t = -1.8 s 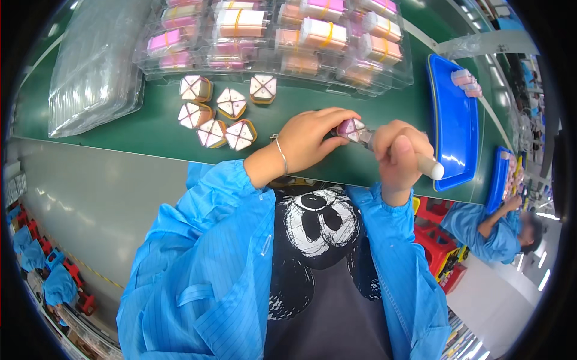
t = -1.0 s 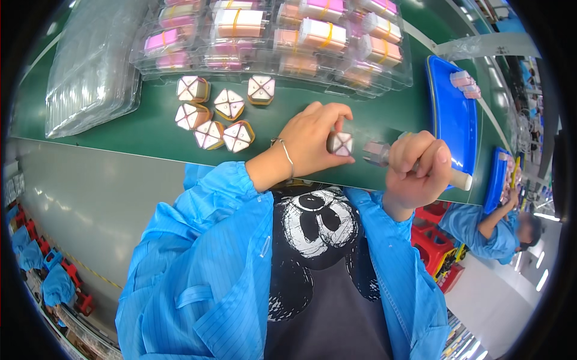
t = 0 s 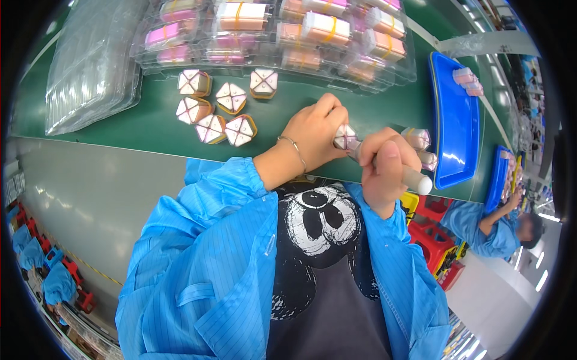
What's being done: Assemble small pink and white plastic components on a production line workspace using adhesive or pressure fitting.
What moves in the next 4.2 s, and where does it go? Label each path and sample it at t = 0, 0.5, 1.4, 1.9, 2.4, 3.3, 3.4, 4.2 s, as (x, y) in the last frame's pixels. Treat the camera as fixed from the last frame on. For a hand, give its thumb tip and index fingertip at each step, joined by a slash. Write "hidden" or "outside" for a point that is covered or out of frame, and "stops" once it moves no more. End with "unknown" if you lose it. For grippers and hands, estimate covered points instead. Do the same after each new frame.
glue syringe with white cap: (395, 168) (405, 169) (399, 169) (391, 169) (411, 138) (417, 154) (423, 154) (429, 151)
rubber-banded pink and white bundle: (344, 138) (344, 138) (342, 137) (343, 138) (333, 135) (365, 123) (367, 122) (339, 91)
rubber-banded pink and white bundle: (426, 161) (426, 161) (426, 161) (426, 161) (426, 161) (426, 161) (426, 161) (422, 150)
left hand: (344, 147)/(341, 126) (346, 150)/(350, 124) (346, 148)/(343, 130) (345, 147)/(343, 130) (326, 112)/(347, 124) (348, 150)/(347, 84) (345, 147)/(345, 80) (315, 119)/(312, 63)
right hand: (389, 142)/(372, 162) (410, 148)/(389, 168) (403, 146)/(379, 165) (393, 143)/(370, 164) (403, 112)/(394, 118) (389, 142)/(405, 102) (400, 140)/(416, 105) (410, 152)/(427, 128)

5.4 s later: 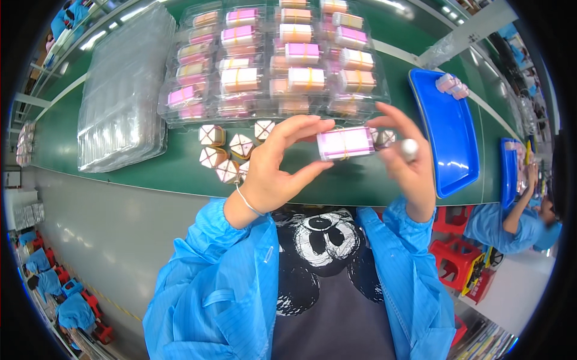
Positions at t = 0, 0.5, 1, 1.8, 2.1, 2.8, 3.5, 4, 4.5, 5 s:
glue syringe with white cap: (407, 153) (397, 150) (375, 151) (390, 189) (391, 188) (389, 190) (387, 193) (381, 188) (401, 181) (490, 198)
rubber-banded pink and white bundle: (345, 143) (350, 158) (346, 184) (337, 179) (339, 183) (338, 189) (342, 185) (337, 182) (364, 166) (499, 178)
left hand: (327, 164)/(321, 122) (329, 185)/(330, 143) (340, 221)/(335, 134) (334, 211)/(335, 143) (336, 214)/(337, 148) (336, 218)/(335, 152) (340, 223)/(334, 143) (338, 220)/(337, 144) (311, 209)/(298, 142) (229, 165)/(226, 153)
right hand: (384, 149)/(383, 114) (375, 128)/(353, 129) (342, 137)/(334, 124) (345, 217)/(350, 145) (344, 218)/(350, 147) unknown

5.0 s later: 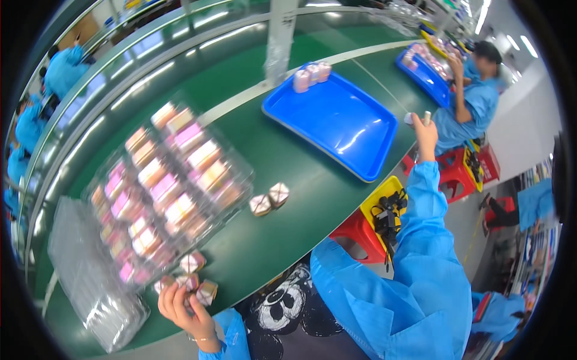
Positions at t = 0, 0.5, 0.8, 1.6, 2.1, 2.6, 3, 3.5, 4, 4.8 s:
glue syringe with white cap: (426, 122) (419, 134) (419, 120) (424, 99) (390, 120) (279, 197) (224, 246) (217, 246) (217, 250) (216, 244)
rubber-banded pink and white bundle: (410, 119) (409, 119) (409, 101) (382, 75) (382, 75) (382, 75) (382, 75) (382, 75) (382, 75) hidden
rubber-banded pink and white bundle: (261, 205) (261, 205) (261, 205) (261, 205) (261, 205) (255, 204) (193, 252) (129, 215) (135, 221) (135, 221)
rubber-banded pink and white bundle: (279, 193) (279, 193) (279, 193) (279, 193) (279, 193) (268, 200) (212, 270) (206, 267) (199, 268) (100, 172)
left hand: (190, 296)/(182, 289) (190, 306)/(175, 295) (192, 301)/(162, 299) (223, 294)/(183, 286) (211, 285)/(190, 285) (214, 295)/(182, 295) (228, 266)/(173, 248) (134, 224)/(118, 202) (227, 273)/(191, 256) (106, 172)/(99, 157)
right hand: (411, 114)/(420, 123) (410, 123)/(422, 132) (411, 112)/(411, 115) (410, 102)/(410, 101) (366, 123)/(363, 114) (263, 212)/(254, 189) (197, 260)/(186, 241) (197, 254)/(190, 261) (200, 256)/(185, 257) (194, 254)/(187, 257)

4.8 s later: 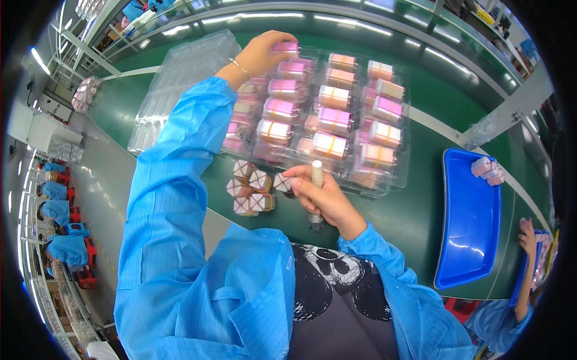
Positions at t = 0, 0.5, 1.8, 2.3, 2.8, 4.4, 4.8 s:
glue syringe with white cap: (316, 193) (314, 194) (316, 194) (316, 194) (333, 202) (325, 207) (320, 212)
rubber-banded pink and white bundle: (280, 109) (280, 109) (255, 95) (247, 105) (288, 180) (278, 201) (273, 203)
left hand: (289, 54)/(293, 39) (274, 63)/(271, 46) (235, 103)/(260, 99) (235, 116)/(263, 96) (300, 197)/(294, 167) (278, 220)/(285, 170) (253, 247)/(276, 171)
right hand: (295, 181)/(285, 175) (296, 177)/(284, 178) (306, 173)/(290, 180) (305, 173)/(290, 179) (299, 210)/(320, 155) (286, 219)/(292, 177) (284, 222)/(287, 177)

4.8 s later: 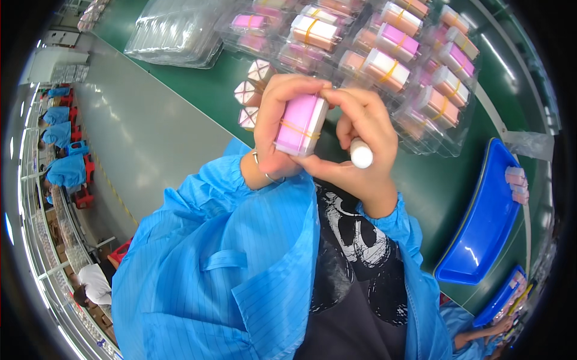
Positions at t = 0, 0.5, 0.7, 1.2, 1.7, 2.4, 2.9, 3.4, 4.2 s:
glue syringe with white cap: (359, 153) (349, 148) (354, 147) (362, 147) (371, 150) (344, 163) (343, 169) (345, 168) (346, 174)
rubber-banded pink and white bundle: (301, 124) (305, 123) (311, 124) (325, 132) (333, 135) (299, 156) (297, 160) (297, 155) (296, 156)
left hand: (258, 185)/(311, 81) (225, 144)/(295, 72) (233, 144)/(309, 73) (299, 175)/(321, 83) (319, 182)/(320, 85) (299, 189)/(295, 117) (298, 195)/(290, 122) (300, 195)/(287, 112) (300, 197)/(273, 139)
right hand: (305, 153)/(326, 93) (295, 156)/(332, 77) (298, 156)/(330, 83) (304, 168)/(345, 82) (313, 178)/(345, 86) (303, 186)/(309, 119) (298, 187)/(303, 124) (305, 187)/(337, 86) (303, 193)/(348, 85)

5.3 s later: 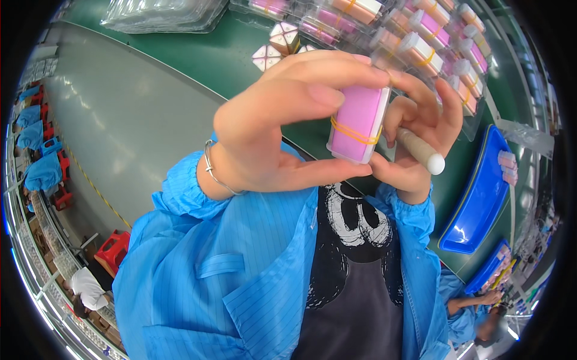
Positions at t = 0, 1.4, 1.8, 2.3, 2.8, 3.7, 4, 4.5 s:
glue syringe with white cap: (416, 148) (406, 137) (395, 139) (411, 158) (488, 268) (479, 241) (485, 241) (482, 255)
rubber-banded pink and white bundle: (358, 122) (361, 106) (367, 105) (395, 122) (491, 261) (484, 238) (488, 239) (486, 254)
left hand: (354, 163)/(360, 82) (359, 148)/(356, 82) (377, 152)/(396, 71) (384, 176)/(414, 89) (307, 72)/(314, 43) (274, 75)/(256, 30) (271, 78)/(248, 34) (263, 77)/(240, 34)
right hand: (362, 156)/(434, 69) (365, 144)/(395, 68) (364, 149)/(382, 61) (374, 151)/(408, 95) (493, 258)/(485, 265) (478, 238)/(483, 243) (485, 238)/(490, 242) (483, 251)/(483, 259)

